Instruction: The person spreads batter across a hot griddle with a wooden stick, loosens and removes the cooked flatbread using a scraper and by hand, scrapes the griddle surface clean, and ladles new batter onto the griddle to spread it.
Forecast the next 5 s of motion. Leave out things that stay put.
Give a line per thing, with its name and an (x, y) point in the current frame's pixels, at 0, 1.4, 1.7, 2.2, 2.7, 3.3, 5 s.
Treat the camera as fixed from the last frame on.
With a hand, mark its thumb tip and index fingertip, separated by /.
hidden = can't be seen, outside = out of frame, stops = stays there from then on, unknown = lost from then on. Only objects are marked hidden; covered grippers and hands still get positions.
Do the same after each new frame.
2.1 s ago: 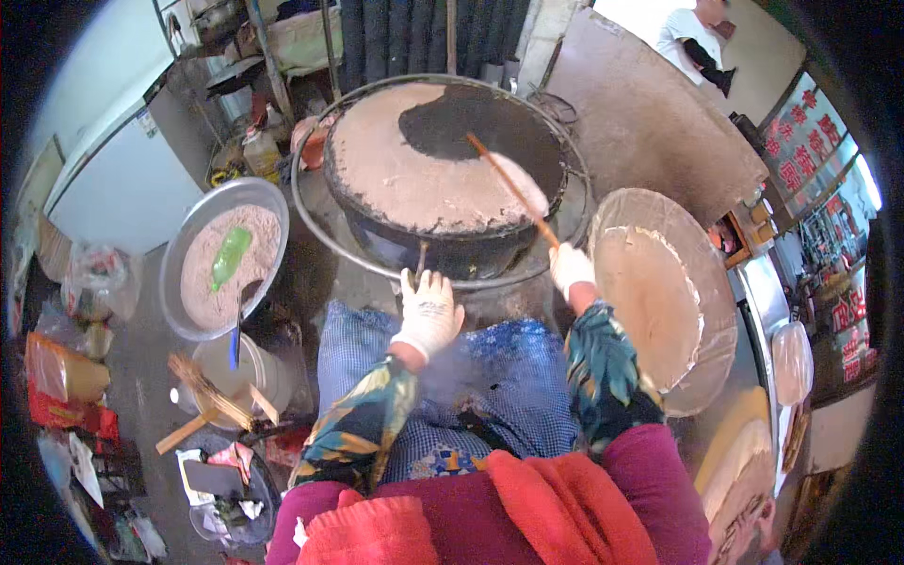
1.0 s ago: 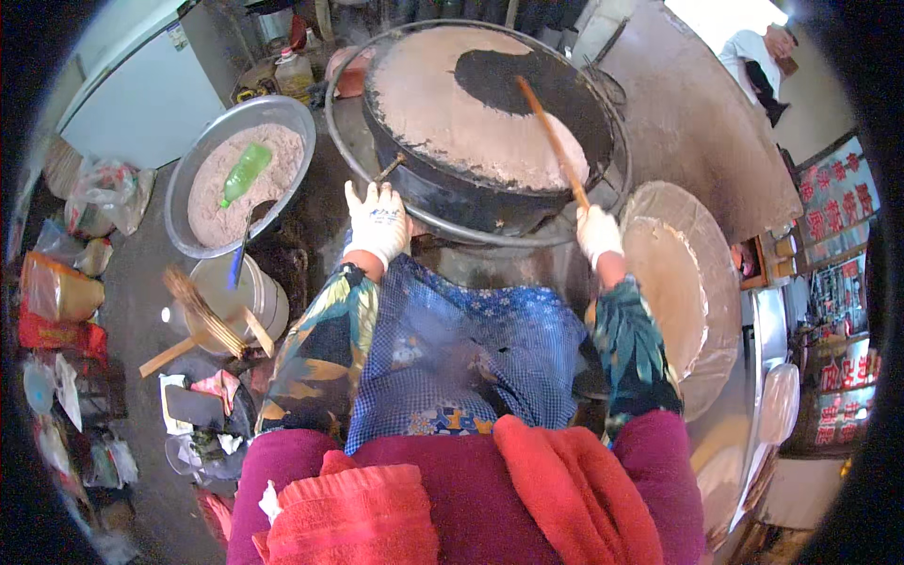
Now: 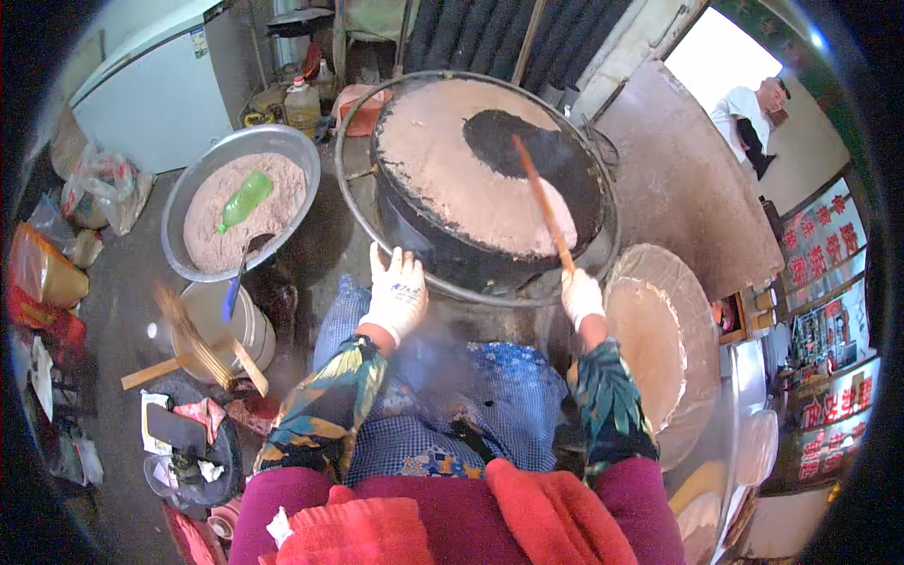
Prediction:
long wooden spreading stick: (544, 203) (495, 223) (515, 214) (553, 220) (539, 216) (545, 214) (545, 209)
round rotating griddle with metal ring: (484, 174) (486, 177) (482, 176) (507, 177) (508, 173) (497, 175) (492, 179)
left hand: (421, 288)/(415, 261) (428, 294)/(417, 265) (412, 280)/(398, 257) (385, 266)/(378, 238) (442, 304)/(439, 272) (411, 287)/(404, 254) (406, 282)/(399, 252)
right hand: (564, 272)/(572, 280) (537, 298)/(548, 306) (549, 284)/(560, 291) (561, 285)/(566, 292) (556, 285)/(561, 292) (564, 280)/(570, 288) (556, 275)/(562, 287)

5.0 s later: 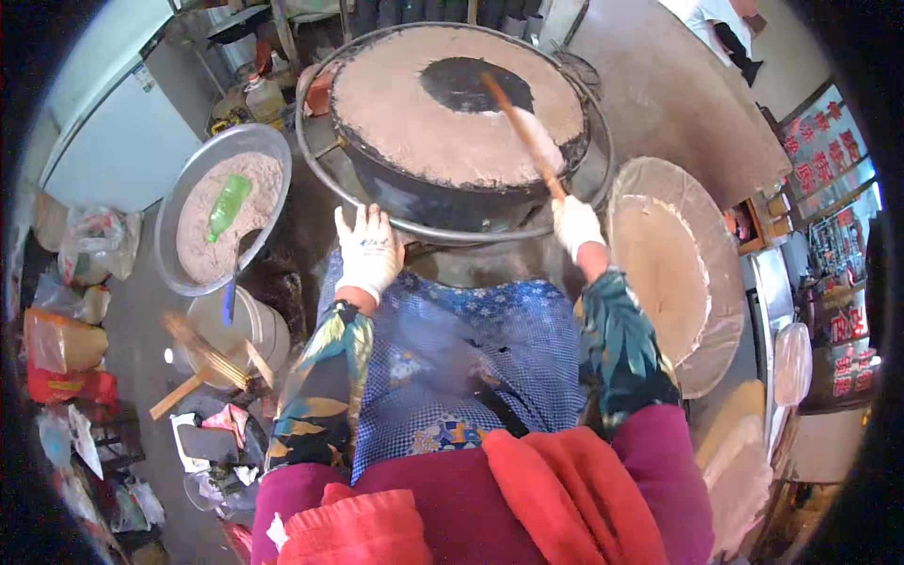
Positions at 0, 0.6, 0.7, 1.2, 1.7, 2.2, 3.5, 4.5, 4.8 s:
long wooden spreading stick: (524, 136) (519, 146) (469, 156) (512, 140) (488, 204) (494, 153) (518, 143) (486, 152) (503, 139)
round rotating griddle with metal ring: (458, 116) (470, 111) (472, 110) (471, 112) (459, 117) (455, 118) (459, 136) (453, 135) (450, 130)
lump of pinkish dough: (538, 140) (528, 145) (519, 144) (523, 140) (483, 143) (482, 133) (497, 110) (494, 99) (494, 99)
left hand: (393, 241)/(379, 213) (448, 267)/(430, 231) (438, 259)/(425, 224) (392, 229)/(383, 211) (463, 265)/(455, 228) (417, 261)/(409, 227) (448, 261)/(442, 226) (365, 223)/(363, 197) (330, 209)/(330, 183)
right hand: (551, 202)/(560, 213) (541, 208)/(547, 216) (531, 217)/(538, 224) (543, 202)/(552, 210) (555, 281)/(566, 280) (546, 219)/(556, 225) (562, 206)/(574, 214) (546, 211)/(558, 216) (560, 206)/(574, 210)

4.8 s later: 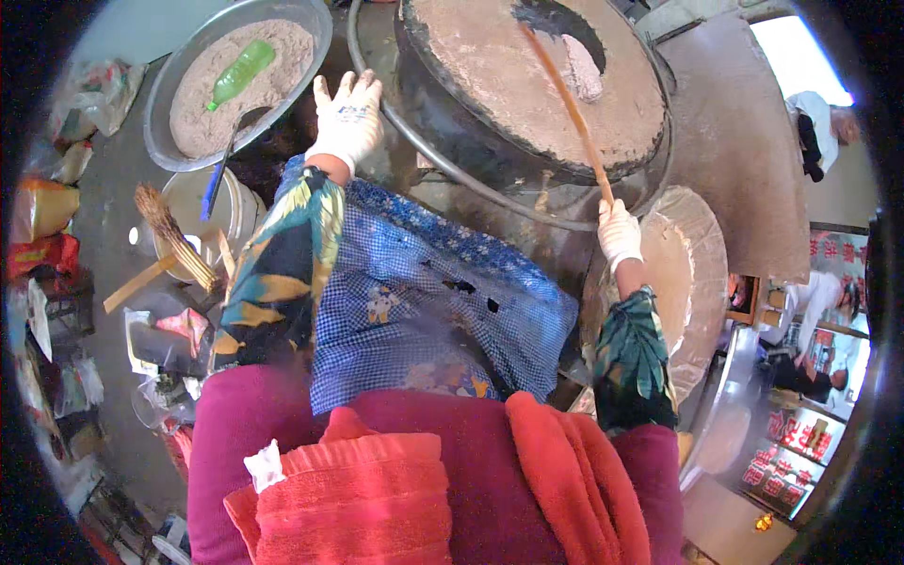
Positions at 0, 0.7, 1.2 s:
long wooden spreading stick: (573, 110) (610, 117) (572, 100)
left hand: (364, 112)/(375, 84) (420, 162)/(426, 132) (382, 112)/(390, 77)
right hand: (601, 202)/(611, 211) (629, 199)/(636, 211) (614, 188)/(624, 197)

